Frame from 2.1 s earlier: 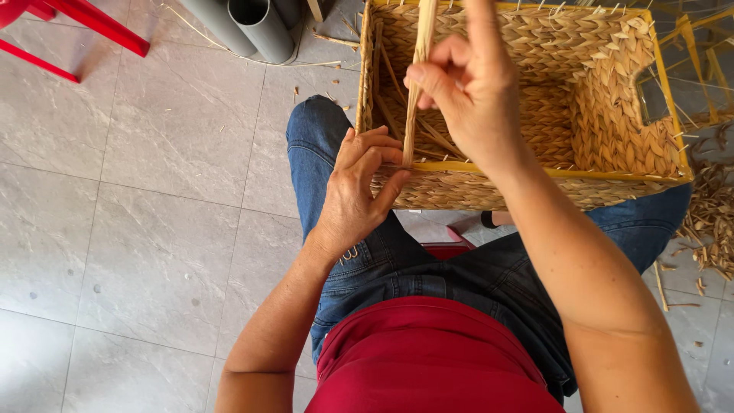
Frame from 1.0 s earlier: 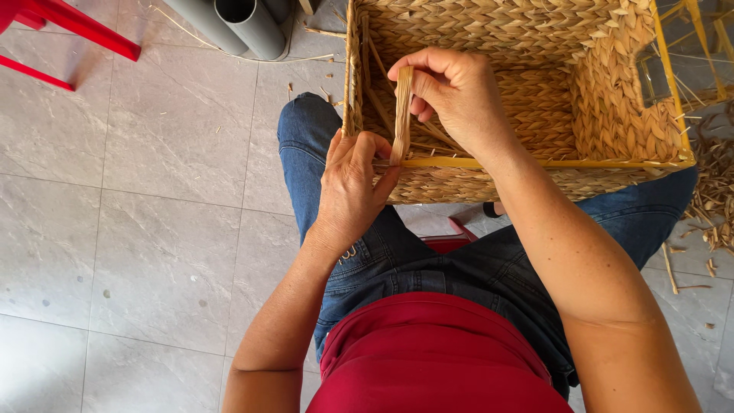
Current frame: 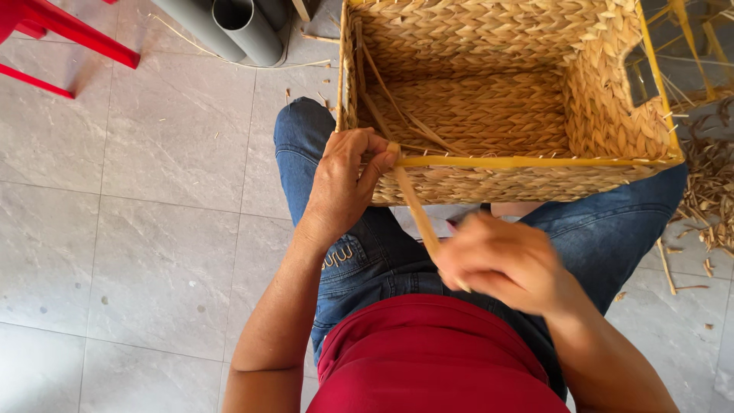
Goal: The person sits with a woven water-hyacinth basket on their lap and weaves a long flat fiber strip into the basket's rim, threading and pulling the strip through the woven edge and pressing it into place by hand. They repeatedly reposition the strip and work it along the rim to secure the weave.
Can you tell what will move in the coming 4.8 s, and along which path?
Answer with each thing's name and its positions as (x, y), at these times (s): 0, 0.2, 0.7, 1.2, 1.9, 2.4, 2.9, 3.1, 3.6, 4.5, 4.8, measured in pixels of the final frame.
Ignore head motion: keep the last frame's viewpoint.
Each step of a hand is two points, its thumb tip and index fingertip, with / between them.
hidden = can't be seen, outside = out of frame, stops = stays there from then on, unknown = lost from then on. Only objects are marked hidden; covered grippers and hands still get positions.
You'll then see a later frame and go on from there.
flat fiber strip: (420, 218) (426, 239) (472, 214) (478, 222) (425, 85) (412, 93) (405, 124) (406, 125) (461, 210) (465, 199) (424, 70)
left hand: (394, 157)/(384, 151) (396, 155)/(387, 154) (387, 171)/(392, 160) (386, 173)/(393, 157) (406, 169)/(404, 157) (407, 169)/(397, 160) (395, 159)/(389, 156) (392, 147)/(387, 151) (403, 147)/(391, 153) (399, 161)/(404, 155) (405, 167)/(400, 155)
right hand: (453, 270)/(450, 263) (468, 237)/(450, 224) (444, 215)/(432, 210) (421, 193)/(416, 185) (426, 71)/(418, 69) (416, 85)/(403, 88) (426, 130)/(427, 105) (419, 178)/(420, 166) (476, 211)/(458, 200) (423, 186)/(421, 175) (425, 46)/(418, 30)

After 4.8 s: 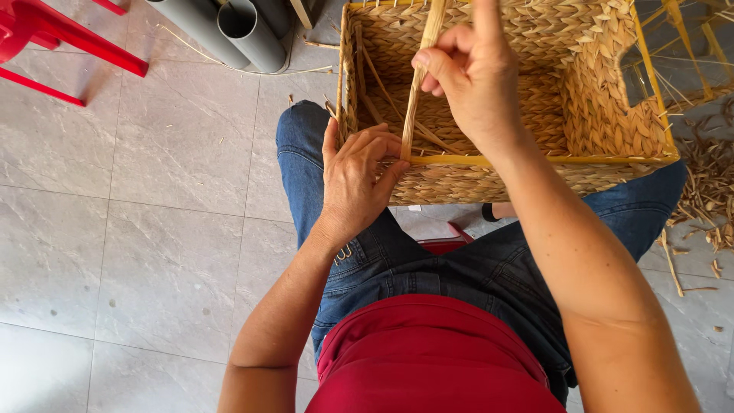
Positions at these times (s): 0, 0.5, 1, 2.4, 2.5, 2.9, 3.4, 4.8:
flat fiber strip: (420, 71) (422, 96) (404, 133) (439, 209) (475, 191) (435, 225) (429, 92) (419, 133)
left hand: (404, 166)/(398, 155) (405, 169)/(398, 159) (403, 167)/(390, 154) (404, 155)/(394, 151) (401, 166)/(401, 154) (402, 168)/(412, 156) (416, 156)/(415, 147) (410, 148)/(403, 153)
right hand: (421, 48)/(413, 32) (422, 81)/(412, 80) (406, 123)/(399, 117) (431, 209)/(420, 199) (450, 201)/(440, 196) (423, 218)/(413, 209) (422, 76)/(412, 72) (436, 176)/(437, 167)

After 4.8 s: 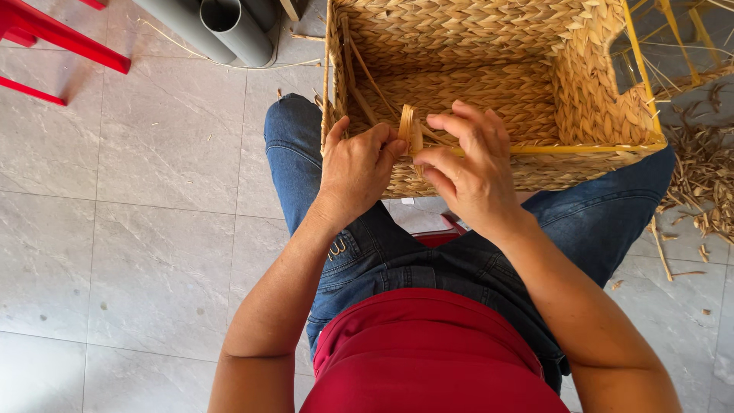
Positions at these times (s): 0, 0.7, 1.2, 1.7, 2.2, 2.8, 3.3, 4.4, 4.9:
flat fiber strip: (408, 126) (453, 190) (417, 219) (420, 87) (426, 117) (419, 118) (421, 135) (451, 195) (422, 96)
left hand: (400, 142)/(393, 147) (402, 144)/(395, 139) (396, 161)/(410, 150) (413, 161)/(408, 151) (415, 158)/(408, 151) (412, 160)/(400, 146) (411, 147)/(406, 145) (409, 160)/(422, 151) (422, 146)/(415, 143)
right hand: (427, 170)/(427, 161) (440, 191)/(434, 177) (404, 229)/(397, 213) (421, 70)/(413, 63) (434, 112)/(425, 102) (422, 110)/(411, 104) (437, 130)/(437, 111) (447, 205)/(440, 196) (419, 92)/(408, 68)

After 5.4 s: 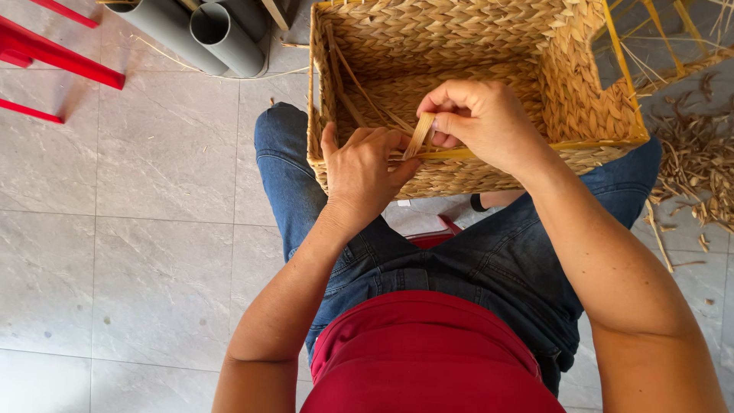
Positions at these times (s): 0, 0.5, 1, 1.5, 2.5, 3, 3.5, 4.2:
flat fiber strip: (422, 126) (417, 135) (419, 136) (417, 136) (432, 165) (426, 168) (437, 124) (425, 141)
left hand: (417, 165)/(405, 150) (415, 163)/(402, 150) (405, 153)/(402, 152) (407, 147)/(402, 147) (409, 150)/(401, 149) (412, 160)/(418, 153) (423, 156)/(417, 145) (421, 162)/(408, 144)
right hand: (430, 117)/(421, 113) (422, 129)/(416, 124) (443, 148)/(437, 137) (434, 149)/(433, 136) (440, 181)/(429, 173) (436, 185)/(426, 179) (439, 119)/(425, 106) (425, 138)/(424, 130)

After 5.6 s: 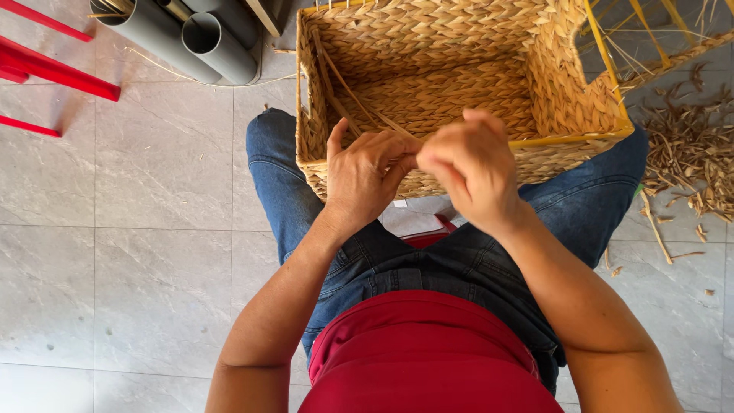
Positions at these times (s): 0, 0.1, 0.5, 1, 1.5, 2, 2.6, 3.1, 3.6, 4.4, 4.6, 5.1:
flat fiber strip: (420, 149) (420, 130) (418, 137) (421, 142) (431, 156) (433, 157) (430, 143) (430, 142) (430, 134) (437, 166) stops
long flat fiber strip: (385, 119) (385, 119) (385, 119) (385, 119) (385, 119) (385, 119) (385, 119) (385, 119) (385, 119) (385, 119) (385, 119) (387, 89)
left hand: (419, 158)/(416, 150) (418, 150)/(412, 149) (419, 157)/(412, 145) (424, 164)/(411, 150) (413, 149)/(410, 147) (414, 158)/(411, 148) (424, 162)/(421, 149) (425, 150)/(417, 142) (428, 158)/(416, 151) (389, 115)/(393, 102) (368, 93)/(387, 86) (364, 75)/(355, 76)
right hand: (427, 150)/(432, 150) (430, 118)/(425, 115) (424, 124)/(416, 116) (428, 135)/(428, 128) (443, 148)/(440, 137) (443, 165)/(448, 165) (431, 131)/(439, 129) (427, 163)/(438, 145) (438, 134)/(436, 128) (494, 101)/(491, 96) (496, 101)/(494, 96) (501, 100)/(499, 96)

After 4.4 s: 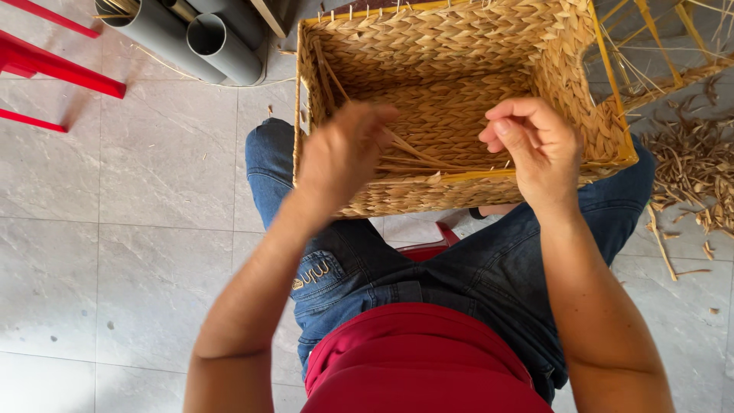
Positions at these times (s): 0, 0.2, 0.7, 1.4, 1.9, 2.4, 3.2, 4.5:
long flat fiber strip: (399, 140) (399, 140) (389, 106) (533, 216) (603, 246) (542, 286) (482, 242) (543, 222)
left hand: (389, 132)/(393, 119) (369, 106)/(389, 99) (366, 87)/(357, 87) (425, 266)/(426, 250) (426, 266)/(436, 251) (448, 258)/(444, 241) (431, 240)/(439, 226) (433, 175)/(428, 168)
right hand: (497, 121)/(493, 115) (499, 121)/(496, 116) (504, 121)/(501, 116) (590, 176)/(571, 180) (590, 232)/(579, 220) (517, 276)/(508, 259) (468, 222)/(467, 214) (442, 175)/(454, 161)

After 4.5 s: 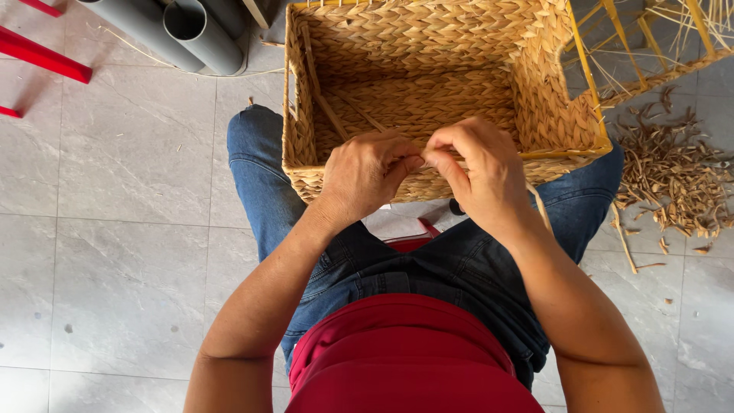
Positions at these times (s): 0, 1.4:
long flat fiber strip: (533, 197) (475, 57)
right hand: (431, 162)/(442, 148) outside

